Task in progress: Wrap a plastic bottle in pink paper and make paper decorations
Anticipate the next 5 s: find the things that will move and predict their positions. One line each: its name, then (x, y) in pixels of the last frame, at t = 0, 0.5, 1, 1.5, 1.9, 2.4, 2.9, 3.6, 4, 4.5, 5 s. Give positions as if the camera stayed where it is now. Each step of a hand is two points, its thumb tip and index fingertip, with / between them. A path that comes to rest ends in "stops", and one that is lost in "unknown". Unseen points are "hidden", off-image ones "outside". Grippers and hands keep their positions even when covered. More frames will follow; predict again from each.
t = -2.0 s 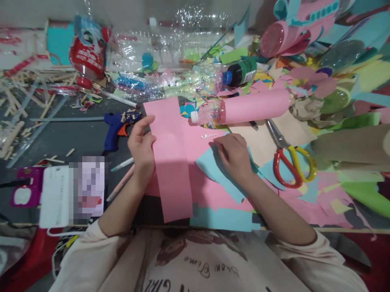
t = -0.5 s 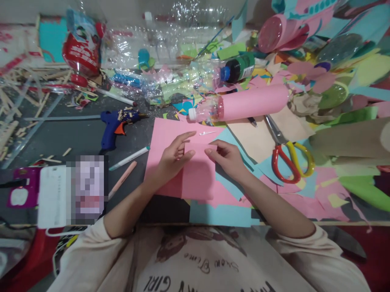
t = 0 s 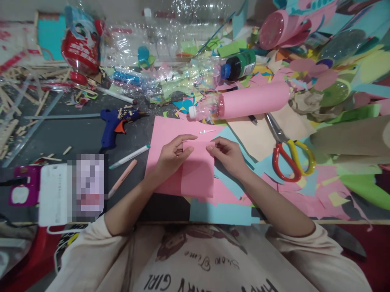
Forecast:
pink paper strip: (198, 169) (199, 170) (199, 170) (198, 169) (196, 178) (213, 138) (211, 135) (211, 132) (209, 131) (210, 131) (213, 130)
left hand: (192, 148)/(197, 141) (193, 148)/(197, 140) (194, 148)/(198, 142) (195, 147)/(199, 143) (201, 155)/(205, 150) (187, 143)/(181, 124) (184, 140)/(174, 121) (181, 139)/(182, 139) (179, 139)/(183, 135) (183, 140)/(182, 128) (184, 141)/(183, 126)
right hand: (204, 146)/(210, 153) (206, 146)/(210, 154) (206, 145)/(212, 154) (206, 145)/(211, 155) (201, 154)/(205, 162) (241, 125)/(238, 137) (238, 130)/(236, 141) (241, 127)/(238, 140) (238, 126)/(236, 139) (237, 124)/(238, 137) (242, 122)/(241, 134)

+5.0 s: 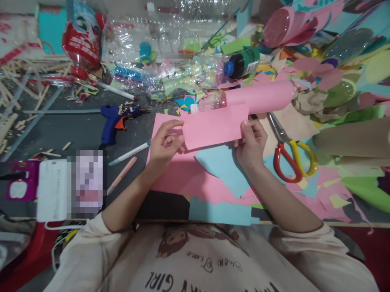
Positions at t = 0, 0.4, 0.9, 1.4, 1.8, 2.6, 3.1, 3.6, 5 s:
pink paper strip: (214, 128) (216, 128) (214, 127) (214, 126) (215, 125) (206, 157) (206, 152) (208, 152) (205, 156)
black pen: (254, 117) (254, 117) (254, 117) (254, 117) (254, 117) (254, 117) (254, 117) (252, 113) (231, 149)
plastic bottle wrapped in plain pink paper: (246, 97) (246, 97) (246, 97) (246, 97) (246, 97) (246, 97) (246, 97) (248, 92) (240, 83)
left hand: (184, 139)/(184, 124) (189, 145)/(190, 127) (188, 143)/(187, 121) (187, 145)/(187, 123) (185, 143)/(190, 138) (213, 181)/(224, 170) (216, 191)/(225, 171) stops
right hand: (244, 120)/(242, 133) (246, 120)/(244, 133) (244, 119)/(241, 132) (244, 119)/(241, 133) (243, 118)/(243, 131) (208, 137)/(213, 146) (206, 127)/(209, 135) (254, 117)/(256, 117) (200, 146)/(200, 146)

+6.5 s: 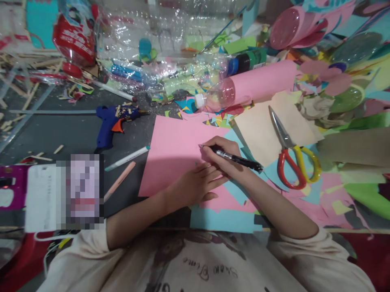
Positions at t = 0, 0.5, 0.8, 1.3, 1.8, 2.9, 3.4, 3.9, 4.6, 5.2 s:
black pen: (233, 158) (236, 158) (231, 159) (239, 154) (241, 154) (251, 149) (263, 138) (260, 137) (264, 134) (263, 134)
right hand: (202, 149)/(202, 153) (205, 146)/(205, 151) (203, 148)/(203, 153) (208, 143)/(210, 151) (210, 143)/(211, 150) (217, 139)/(220, 146) (227, 132)/(232, 138) (225, 133)/(234, 143) (228, 132)/(239, 143) (228, 133)/(238, 143)

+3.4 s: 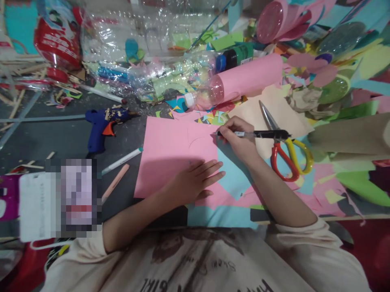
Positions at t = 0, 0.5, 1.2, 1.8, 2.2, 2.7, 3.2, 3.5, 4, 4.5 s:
pink paper strip: (203, 152) (203, 153) (202, 153) (202, 153) (202, 153) (202, 153) (203, 153) (203, 153) (203, 152) (201, 144)
black pen: (252, 134) (249, 133) (253, 130) (251, 130) (251, 129) (250, 127) (254, 127) (232, 143) (232, 142) (253, 141)
left hand: (215, 194)/(223, 174) (214, 193)/(222, 174) (214, 195)/(223, 174) (214, 194)/(223, 174) (213, 194)/(223, 174) (213, 194)/(223, 174) (215, 195)/(223, 174) (215, 195)/(223, 174) (214, 193)/(223, 175) (188, 154)/(185, 130)
right hand: (219, 130)/(224, 136) (217, 131)/(226, 141) (220, 130)/(230, 140) (220, 131)/(230, 140) (221, 132)/(231, 140) (221, 135)/(232, 142) (221, 130)/(229, 140) (215, 128)/(208, 125) (214, 130)/(211, 123) (225, 123)/(228, 117)

